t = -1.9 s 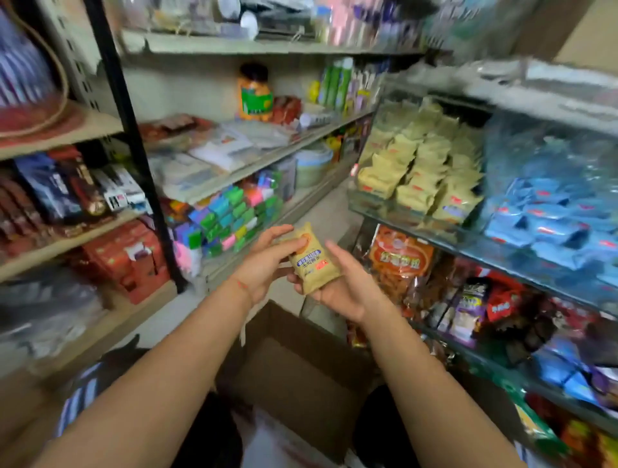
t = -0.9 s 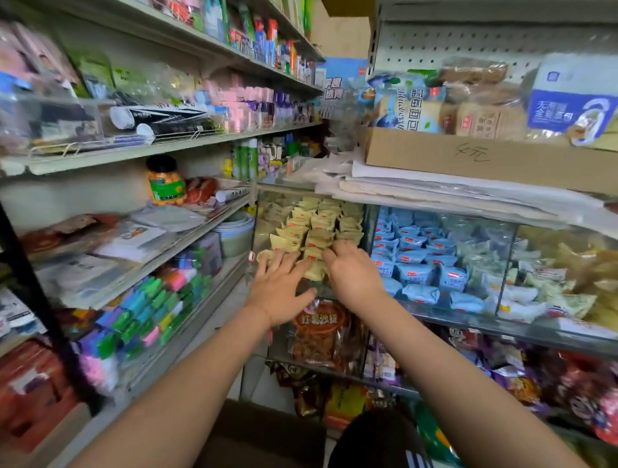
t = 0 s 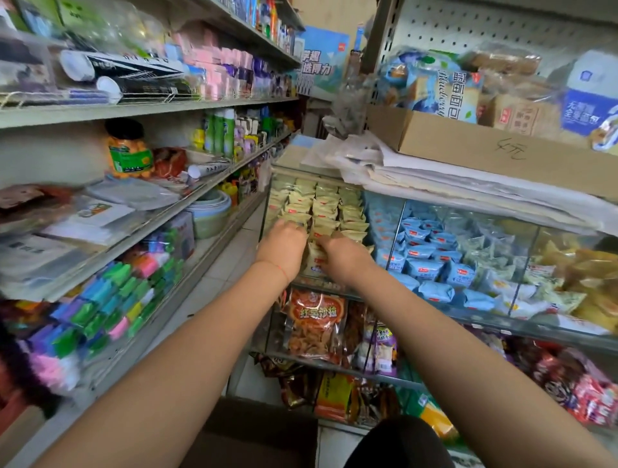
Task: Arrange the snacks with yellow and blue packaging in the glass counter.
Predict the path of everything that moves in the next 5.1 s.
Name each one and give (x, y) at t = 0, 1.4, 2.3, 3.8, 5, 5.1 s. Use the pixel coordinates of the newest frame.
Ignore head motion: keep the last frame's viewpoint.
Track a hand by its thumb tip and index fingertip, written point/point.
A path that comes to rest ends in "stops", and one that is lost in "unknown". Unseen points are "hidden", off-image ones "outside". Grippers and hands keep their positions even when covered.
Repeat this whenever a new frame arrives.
left hand: (286, 246)/(297, 233) (308, 253)/(317, 243) (275, 227)/(261, 214) (321, 243)/(310, 227) (317, 240)/(302, 222) (316, 240)/(302, 222)
right hand: (323, 264)/(319, 242) (355, 261)/(350, 250) (277, 266)/(282, 242) (323, 241)/(327, 243) (296, 189)/(304, 197) (295, 194)/(306, 193)

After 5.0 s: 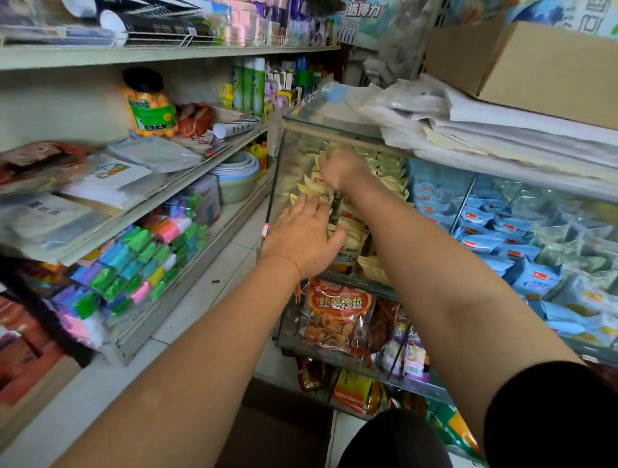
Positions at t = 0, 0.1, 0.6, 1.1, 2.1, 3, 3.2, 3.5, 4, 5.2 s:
left hand: (343, 222)/(326, 197) (342, 222)/(327, 197) (343, 222)/(327, 198) (342, 224)/(328, 199) (343, 227)/(332, 198) (342, 236)/(344, 214) (341, 234)/(343, 209) (340, 234)/(343, 220) (339, 231)/(342, 201) (340, 229)/(340, 201)
right hand: (323, 153)/(332, 164) (321, 160)/(336, 159) (332, 165)/(348, 176) (348, 185)/(350, 169) (354, 207)/(349, 204) (373, 269)/(375, 255) (391, 253)/(393, 249) (372, 235)/(359, 230) (367, 203)/(361, 183) (351, 179)/(358, 173)

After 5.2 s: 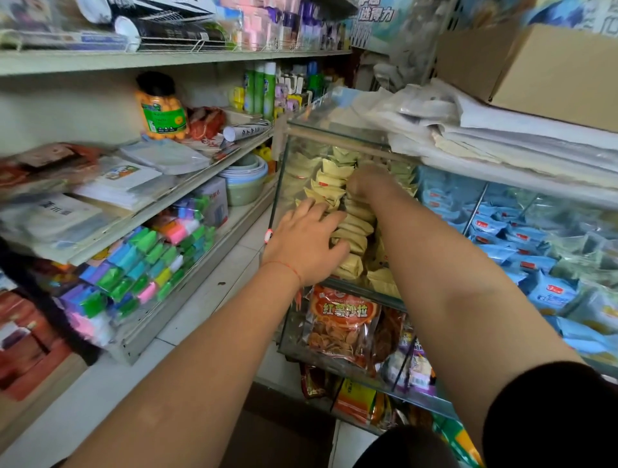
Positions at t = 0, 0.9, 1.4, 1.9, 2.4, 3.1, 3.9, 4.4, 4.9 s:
right hand: (357, 184)/(366, 177) (358, 171)/(394, 178) (352, 161)/(376, 181) (397, 190)/(398, 195) (386, 195)/(391, 193) (385, 200)/(388, 197) (367, 188)/(363, 188) (370, 187)/(367, 172) (369, 212)/(357, 193)

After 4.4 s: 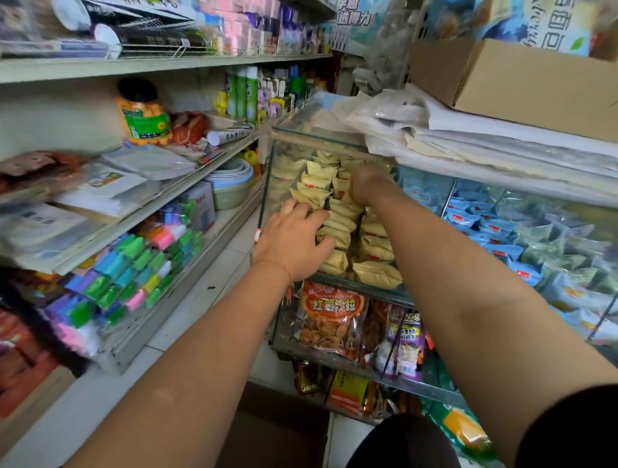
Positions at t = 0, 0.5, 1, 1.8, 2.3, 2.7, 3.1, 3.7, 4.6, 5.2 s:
left hand: (329, 231)/(327, 208) (328, 231)/(326, 208) (328, 232)/(327, 210) (336, 236)/(335, 223) (336, 238)/(335, 220) (328, 224)/(312, 180) (328, 221)/(310, 177) (328, 221)/(312, 178) (326, 220)/(314, 183) (329, 224)/(320, 193)
right hand: (352, 186)/(349, 172) (352, 210)/(341, 192) (346, 204)/(337, 197) (352, 224)/(355, 220) (347, 224)/(327, 205) (311, 199)/(329, 181) (305, 170)/(307, 188) (311, 180)/(344, 176) (331, 160)/(341, 158) (342, 156)/(349, 163)

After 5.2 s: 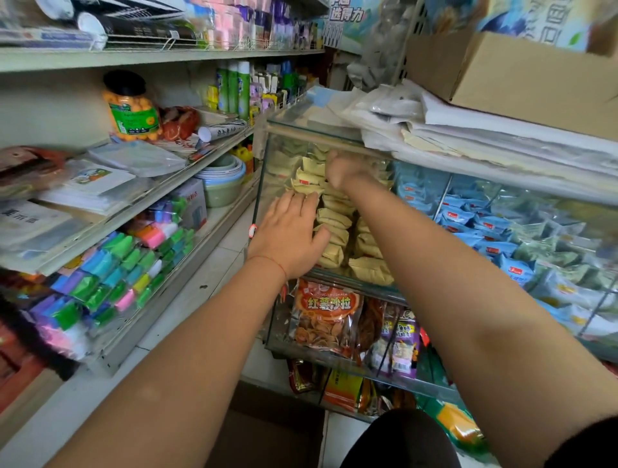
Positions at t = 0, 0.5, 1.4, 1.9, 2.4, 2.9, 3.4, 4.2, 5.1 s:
left hand: (324, 222)/(315, 190) (341, 268)/(335, 255) (318, 227)/(312, 196) (312, 213)/(309, 197) (317, 218)/(309, 205) (320, 217)/(309, 196) (323, 217)/(310, 196) (323, 217)/(310, 197) (325, 216)/(316, 194)
right hand: (337, 153)/(344, 161) (374, 256)/(367, 258) (328, 243)/(334, 249) (320, 229)/(320, 228) (326, 214)/(334, 212) (338, 195)/(340, 202) (343, 192)/(327, 179) (344, 173)/(342, 172) (306, 166)/(310, 180)

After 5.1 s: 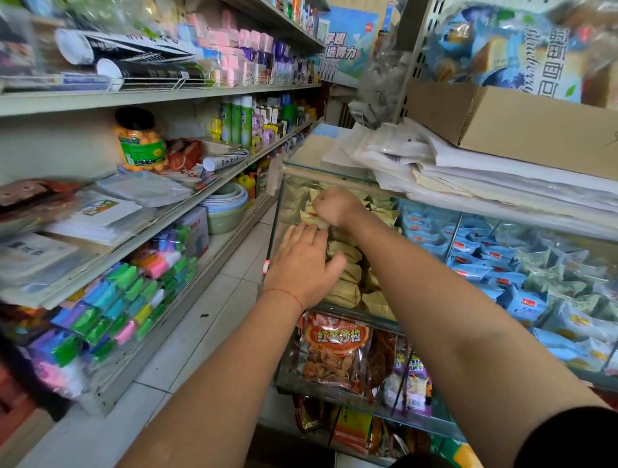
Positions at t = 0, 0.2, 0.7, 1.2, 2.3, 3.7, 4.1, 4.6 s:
left hand: (339, 251)/(328, 228) (338, 252)/(326, 228) (337, 249)/(322, 209) (338, 249)/(323, 209) (336, 250)/(323, 215) (342, 294)/(330, 260) (342, 285)/(326, 262) (421, 282)/(407, 287)
right hand: (316, 199)/(319, 211) (312, 191)/(320, 193) (329, 193)/(346, 202) (356, 197)/(380, 198) (362, 218)/(356, 205) (381, 273)/(383, 280) (379, 287)/(373, 280) (475, 258)/(472, 254)

